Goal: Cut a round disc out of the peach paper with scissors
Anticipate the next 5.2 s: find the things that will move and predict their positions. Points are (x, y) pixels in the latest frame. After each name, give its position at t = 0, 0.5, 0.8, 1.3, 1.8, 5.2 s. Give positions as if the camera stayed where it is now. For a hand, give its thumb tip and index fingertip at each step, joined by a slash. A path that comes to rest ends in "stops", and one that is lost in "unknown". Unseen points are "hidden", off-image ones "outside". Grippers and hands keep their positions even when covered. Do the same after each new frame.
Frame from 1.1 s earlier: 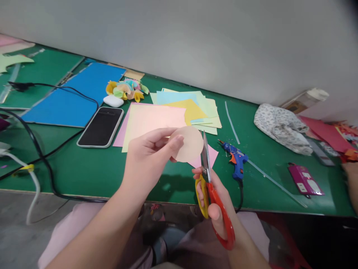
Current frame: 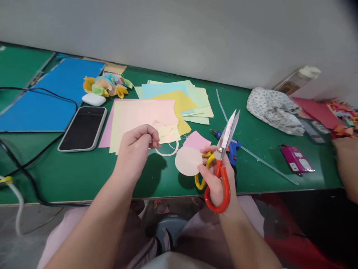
scissors with red and yellow handles: (219, 156) (216, 158) (213, 159) (209, 162) (201, 169) (197, 171)
peach paper disc: (189, 161) (195, 153) (196, 157) (182, 139) stops
curved peach paper offcut: (167, 142) (159, 130) stops
left hand: (155, 139)/(158, 144) (201, 153)/(193, 142) (205, 160)/(199, 151) (189, 137)/(183, 142) (191, 139)/(187, 144) (186, 138)/(184, 141)

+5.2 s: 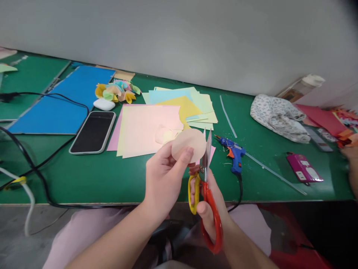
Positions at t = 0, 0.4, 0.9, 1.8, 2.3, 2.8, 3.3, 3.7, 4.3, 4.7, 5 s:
peach paper disc: (189, 146) (188, 146) (185, 144) (180, 140) (178, 139) (175, 137) (175, 138) (181, 142) (182, 142) (180, 141) (179, 139)
left hand: (194, 145)/(190, 147) (193, 143)/(190, 146) (189, 141)/(186, 145) (182, 137)/(178, 135) (177, 135)/(172, 133) (175, 133)/(169, 129) (191, 140)/(180, 136) (192, 147)/(186, 140) (194, 147)/(186, 136) (191, 143)/(183, 135) (190, 143)/(182, 133)
right hand: (198, 211)/(185, 173) (196, 205)/(188, 176) (196, 205)/(187, 176) (195, 200)/(187, 180) (194, 201)/(187, 182) (193, 201)/(187, 184) (195, 224)/(182, 175) (199, 233)/(184, 168) (202, 222)/(185, 174) (202, 213)/(186, 177) (201, 211)/(186, 179)

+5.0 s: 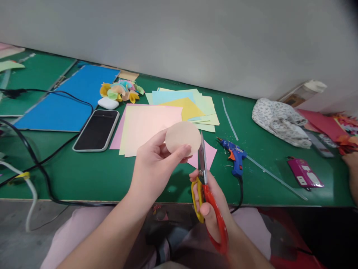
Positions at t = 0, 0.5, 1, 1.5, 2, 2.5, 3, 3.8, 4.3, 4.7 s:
left hand: (193, 144)/(186, 133) (192, 143)/(183, 129) (187, 141)/(177, 125) (191, 146)/(182, 128) (198, 151)/(189, 134) (194, 144)/(185, 130) (189, 143)/(180, 129) (182, 136)/(173, 123) (191, 147)/(182, 126) (193, 152)/(186, 127)
right hand: (203, 212)/(188, 179) (201, 207)/(188, 180) (200, 207)/(188, 181) (206, 225)/(186, 174) (210, 219)/(188, 172) (209, 211)/(189, 175) (204, 205)/(188, 177) (202, 207)/(187, 180) (208, 236)/(187, 172) (213, 242)/(185, 169)

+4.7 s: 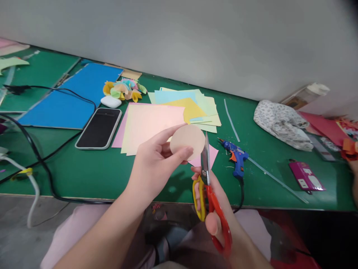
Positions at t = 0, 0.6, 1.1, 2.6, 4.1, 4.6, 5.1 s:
left hand: (195, 152)/(189, 127) (194, 155)/(189, 127) (192, 153)/(186, 127) (189, 142)/(179, 124) (183, 138)/(175, 121) (188, 145)/(176, 117) (191, 150)/(179, 116)
right hand: (215, 242)/(187, 169) (214, 224)/(190, 173) (215, 222)/(191, 174) (214, 235)/(186, 173) (208, 217)/(189, 179) (207, 230)/(186, 176) (217, 235)/(187, 172)

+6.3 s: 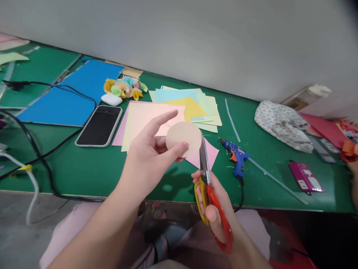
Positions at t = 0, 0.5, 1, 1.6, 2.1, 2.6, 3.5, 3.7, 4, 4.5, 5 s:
left hand: (188, 144)/(176, 113) (185, 141)/(172, 112) (185, 143)/(176, 115) (187, 146)/(181, 119) (189, 147)/(184, 119) (190, 148)/(185, 120) (186, 145)/(178, 117) (186, 144)/(178, 116) (185, 144)/(178, 116) (181, 141)/(173, 113) (180, 138)/(168, 111)
right hand: (211, 218)/(190, 177) (210, 217)/(189, 179) (221, 237)/(188, 169) (222, 220)/(188, 168) (228, 225)/(189, 170) (217, 229)/(188, 170) (223, 220)/(190, 173) (222, 221)/(189, 174) (220, 220)/(188, 174) (217, 221)/(187, 177) (213, 219)/(186, 178)

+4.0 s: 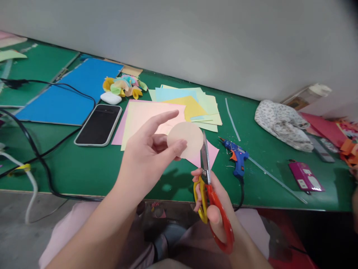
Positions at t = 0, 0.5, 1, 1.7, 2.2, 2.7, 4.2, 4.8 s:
peach paper disc: (185, 140) (181, 138) (179, 137) (187, 143) (186, 143) (188, 144) (181, 141) (179, 140)
left hand: (185, 143)/(178, 115) (181, 140)/(173, 112) (180, 137)/(168, 110) (183, 143)/(180, 116) (183, 142)/(179, 117) (185, 143)/(181, 117) (179, 137)/(170, 110) (176, 133)/(166, 109)
right hand: (220, 220)/(188, 173) (217, 221)/(187, 176) (213, 219)/(186, 177) (223, 242)/(188, 170) (225, 239)/(187, 170) (226, 231)/(188, 170) (222, 230)/(186, 177) (220, 229)/(185, 178)

